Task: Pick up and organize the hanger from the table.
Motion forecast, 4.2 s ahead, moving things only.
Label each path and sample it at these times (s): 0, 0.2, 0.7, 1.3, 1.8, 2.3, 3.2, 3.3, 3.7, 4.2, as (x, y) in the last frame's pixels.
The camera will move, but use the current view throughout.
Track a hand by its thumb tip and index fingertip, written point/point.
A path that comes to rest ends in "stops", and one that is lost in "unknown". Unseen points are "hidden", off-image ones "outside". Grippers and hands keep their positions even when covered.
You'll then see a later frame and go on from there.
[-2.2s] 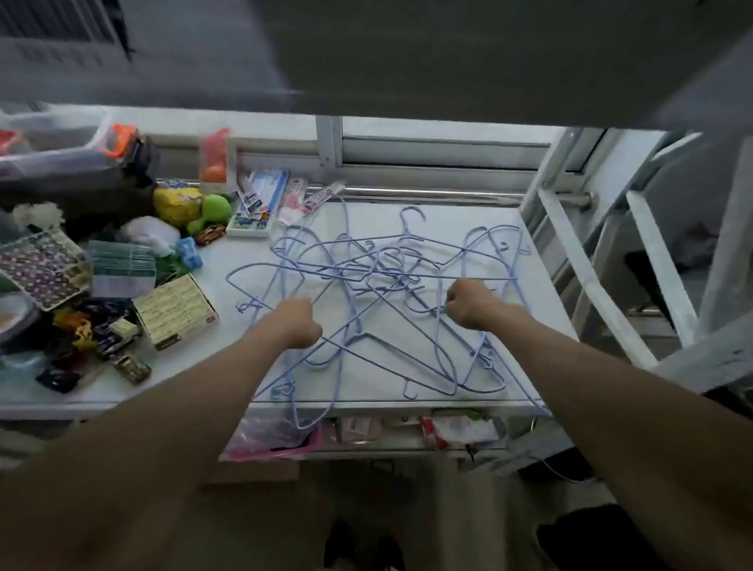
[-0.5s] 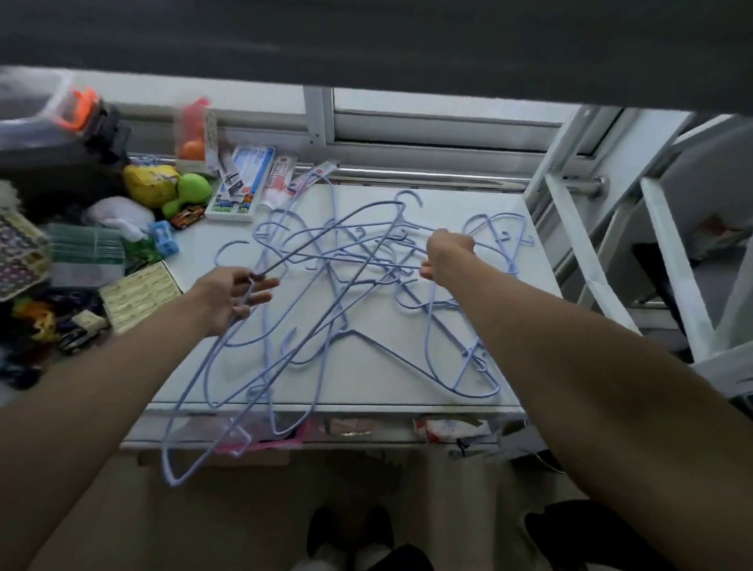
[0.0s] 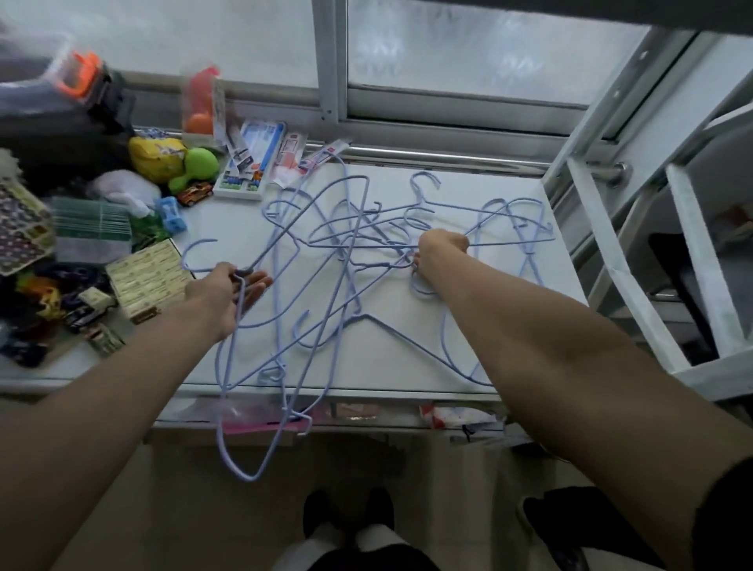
light blue clothes hanger: (300, 306) (307, 297) (347, 286) (347, 275) (340, 283) (347, 285) (355, 289) stops
light blue clothes hanger: (419, 224) (430, 223) (508, 233) (364, 264) (354, 273) (350, 279) hidden hidden hidden hidden
light blue clothes hanger: (485, 280) (485, 280) (485, 280) (485, 280) (485, 280) (485, 280) (488, 281) (493, 280) (485, 247) (374, 273)
left hand: (242, 271)/(259, 276) (247, 264)/(265, 268) (287, 265)/(303, 263) (224, 238)/(278, 252) (230, 254)/(252, 238) (227, 257)/(229, 246) (236, 271)/(228, 263) (239, 271)/(234, 263) (245, 270)/(239, 266) (232, 254)/(253, 253)

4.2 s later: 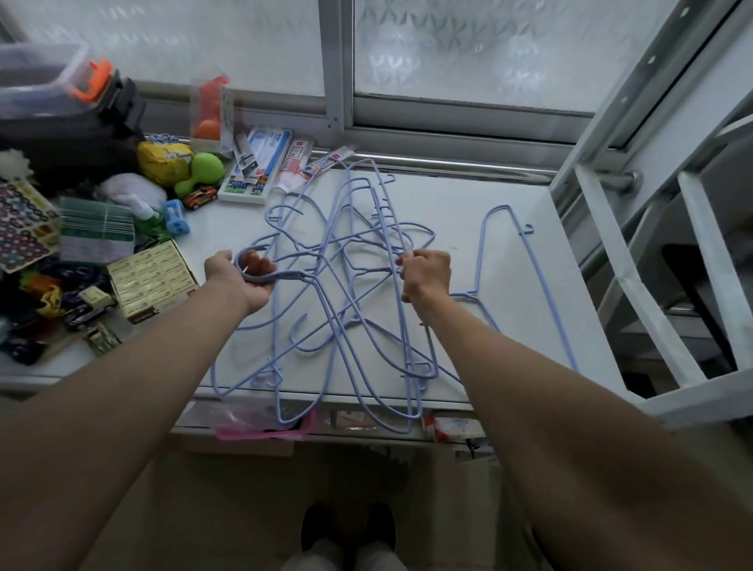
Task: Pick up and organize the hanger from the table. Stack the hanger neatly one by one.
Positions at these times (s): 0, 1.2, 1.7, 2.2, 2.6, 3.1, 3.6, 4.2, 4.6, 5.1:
light blue clothes hanger: (359, 292) (365, 297) (358, 293) (355, 294) (360, 294) (362, 297) (361, 298) (358, 298) (314, 289) (296, 281)
light blue clothes hanger: (374, 277) (376, 290) (363, 290) hidden hidden hidden hidden hidden hidden hidden
light blue clothes hanger: (518, 297) (518, 297) (518, 297) (518, 302) (529, 302) (462, 266) (361, 292) hidden hidden hidden
left hand: (231, 254)/(251, 253) (249, 259)/(242, 260) (234, 259)/(232, 264) (231, 261)/(228, 266) (237, 259)/(235, 265) (235, 259)/(237, 266) (234, 261)/(254, 256) (234, 265)/(231, 269) (174, 254)/(171, 257) (147, 259)/(131, 257)
right hand: (409, 256)/(393, 265) (414, 288)/(406, 305) (392, 284)/(403, 304) (472, 312)/(544, 280) (486, 305)/(564, 278) (420, 256)/(497, 238) (327, 284)/(402, 250) (408, 271)/(422, 270) (451, 275)/(460, 273) (397, 262)/(403, 267)

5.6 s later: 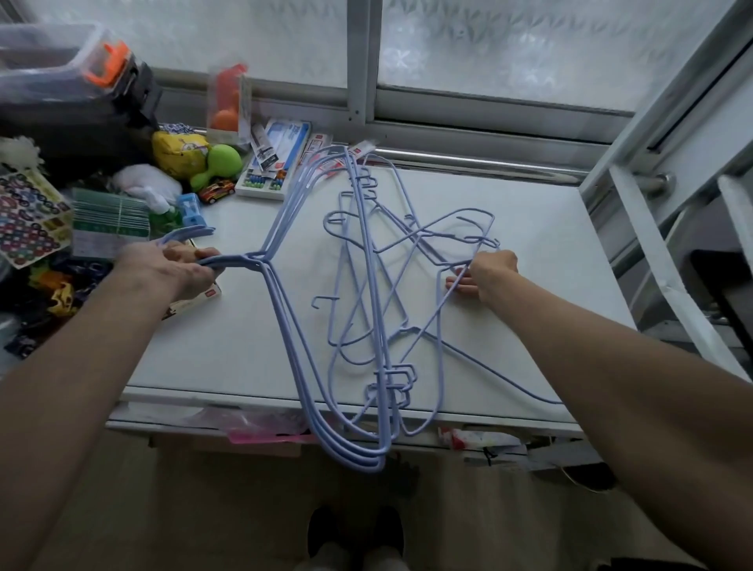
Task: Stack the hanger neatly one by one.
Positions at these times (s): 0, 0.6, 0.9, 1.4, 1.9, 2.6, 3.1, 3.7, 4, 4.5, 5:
light blue clothes hanger: (324, 283) (344, 291) (348, 289) (349, 291) (342, 292) (354, 303) (358, 302) (356, 296) (358, 291) (362, 278) (363, 287)
light blue clothes hanger: (412, 304) (460, 306) (454, 306) (485, 294) (522, 269) (356, 293) hidden hidden hidden hidden hidden
light blue clothes hanger: (376, 245) (376, 245) (376, 245) (376, 245) (376, 245) (376, 245) (376, 245) (376, 245) (397, 246) (416, 242) (409, 260)
left hand: (166, 255)/(158, 250) (198, 259)/(188, 258) (198, 255)/(196, 251) (204, 260)/(199, 255) (196, 254)/(196, 258) (219, 259)/(218, 262) (226, 251)/(228, 258) (224, 265)/(258, 242) (223, 252)/(239, 247) (226, 245)/(261, 226) (229, 247)/(259, 229)
right hand: (488, 264)/(478, 268) (495, 264)/(508, 262) (486, 264)/(501, 259) (533, 244)/(535, 239) (566, 239)/(551, 223) (389, 243)/(374, 236) (413, 233)/(399, 232) (448, 242)/(459, 251) (418, 254)/(427, 258) (453, 244)/(449, 253) (442, 249)/(438, 262)

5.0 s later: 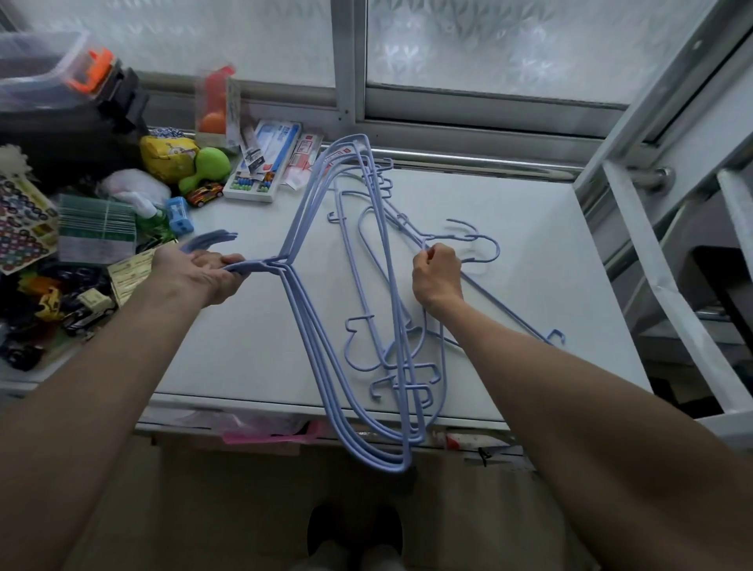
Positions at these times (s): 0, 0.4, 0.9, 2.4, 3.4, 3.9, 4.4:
light blue clothes hanger: (344, 288) (344, 290) (341, 288) (345, 296) (349, 297) (365, 290) (365, 294)
light blue clothes hanger: (388, 261) (394, 255) (388, 253) (374, 267) (455, 233) (402, 256) (365, 287)
left hand: (209, 250)/(233, 232) (204, 252)/(221, 242) (208, 241)/(229, 235) (208, 258)/(228, 250) (217, 261)/(263, 243) (243, 258)/(259, 244) (235, 249)/(264, 242)
right hand: (426, 249)/(422, 263) (430, 246)/(425, 270) (426, 246)/(421, 265) (407, 243)/(400, 270) (488, 195)/(474, 211) (381, 228)/(380, 241) (328, 281)/(348, 291)

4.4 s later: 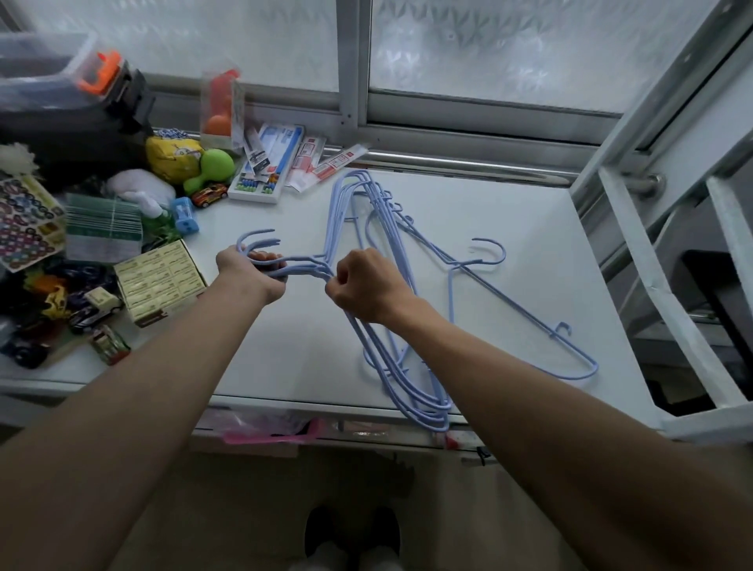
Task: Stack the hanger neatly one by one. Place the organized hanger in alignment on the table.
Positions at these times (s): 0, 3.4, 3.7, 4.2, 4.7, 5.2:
light blue clothes hanger: (371, 294) (366, 297) (366, 301) (371, 299) (366, 295) (335, 305)
light blue clothes hanger: (412, 294) (453, 221) (388, 268) (375, 289) hidden hidden
light blue clothes hanger: (468, 298) (468, 298) (468, 298) (468, 298) (475, 293) (483, 253)
left hand: (243, 248)/(272, 242) (245, 267)/(256, 275) (252, 251)/(245, 260) (247, 240)/(262, 249) (243, 237)/(248, 250) (198, 261)/(197, 259)
right hand: (335, 281)/(355, 290) (419, 177)/(414, 191) (344, 260)/(347, 251) (340, 241)/(352, 266) (425, 305)/(432, 302) (465, 274)/(464, 263)

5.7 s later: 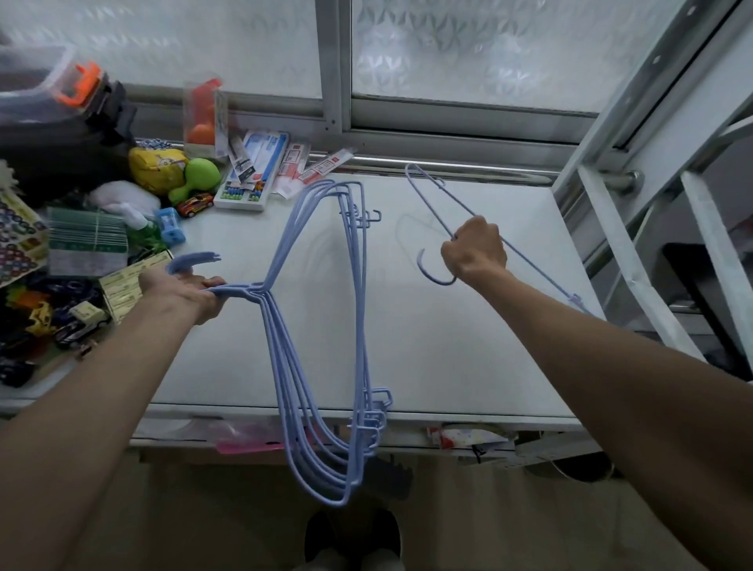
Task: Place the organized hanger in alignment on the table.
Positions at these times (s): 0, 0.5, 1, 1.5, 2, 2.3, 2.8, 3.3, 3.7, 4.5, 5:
light blue clothes hanger: (315, 316) (351, 304) (357, 308) (355, 308) (359, 306) (367, 305) (368, 305) (368, 310) stops
light blue clothes hanger: (492, 247) (418, 283) (416, 292) (415, 294) (400, 260) (372, 293) hidden hidden hidden hidden hidden
left hand: (180, 266)/(209, 261) (217, 280)/(243, 266) (222, 286)/(239, 279) (224, 289)/(230, 280) (235, 289)/(238, 284) (242, 293)/(252, 282) (235, 261)/(268, 268) (248, 294)/(233, 290) (251, 283)/(241, 276) (260, 274)/(269, 267) (256, 279)/(261, 290)
right hand: (456, 246)/(457, 247) (395, 253)/(381, 247) (350, 271)/(374, 287) (446, 286)/(450, 286) (438, 245)/(425, 248) (405, 269)/(396, 281) (392, 284)/(409, 278) (411, 255)/(419, 261) (392, 234)/(384, 204) (389, 222)/(386, 217) (398, 224)/(403, 219)

